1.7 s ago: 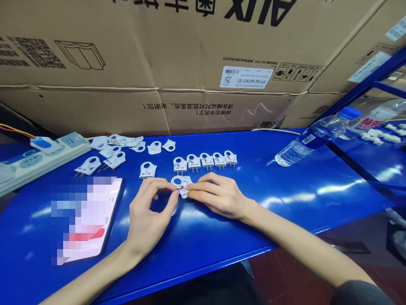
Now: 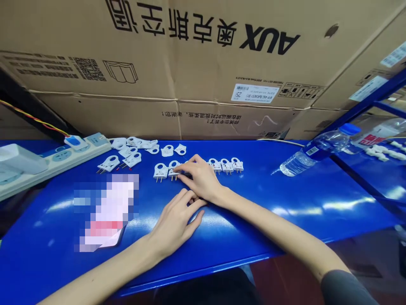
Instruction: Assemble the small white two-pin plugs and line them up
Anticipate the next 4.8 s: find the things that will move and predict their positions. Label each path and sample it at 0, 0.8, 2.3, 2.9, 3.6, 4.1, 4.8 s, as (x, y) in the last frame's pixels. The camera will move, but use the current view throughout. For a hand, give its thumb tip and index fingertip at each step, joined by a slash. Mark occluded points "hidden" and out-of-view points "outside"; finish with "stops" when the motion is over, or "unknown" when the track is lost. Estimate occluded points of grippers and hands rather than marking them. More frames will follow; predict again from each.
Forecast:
white two-pin plug with ring: (160, 171) (160, 171) (202, 196) (202, 190) stops
tiny red LED with wire leads: (209, 208) (208, 215) (200, 189) (195, 194) (197, 190) stops
left hand: (201, 209)/(209, 204) (206, 221)/(210, 216) (195, 196)/(198, 188) (191, 194)/(193, 189) (195, 193)/(195, 194) stops
right hand: (178, 174)/(173, 170) (164, 180)/(162, 170) (208, 202)/(202, 192) (210, 196)/(202, 186) (212, 193)/(203, 186) stops

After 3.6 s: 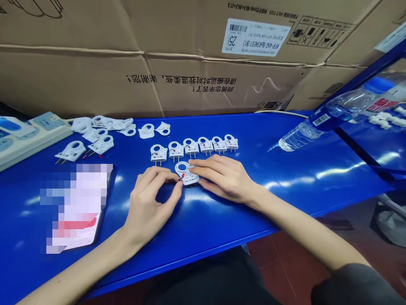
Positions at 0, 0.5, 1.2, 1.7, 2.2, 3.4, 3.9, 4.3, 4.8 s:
white two-pin plug with ring: (187, 174) (187, 176) (186, 174) (185, 175) (185, 177) (187, 173) (172, 162) (132, 159) (133, 164)
left hand: (179, 181)/(179, 182) (181, 183)/(181, 184) (182, 182)/(179, 182) (182, 182)/(180, 180) (182, 184)/(180, 180) (179, 183)/(180, 182) (197, 212)/(196, 215) (194, 211)/(197, 208) (176, 213)/(175, 205)
right hand: (200, 179)/(189, 172) (199, 179)/(189, 174) (198, 179)/(191, 174) (199, 179)/(192, 176) (200, 179)/(192, 178) (200, 179)/(196, 178) (185, 169)/(179, 164) (138, 163)/(139, 159) (178, 179)/(173, 160)

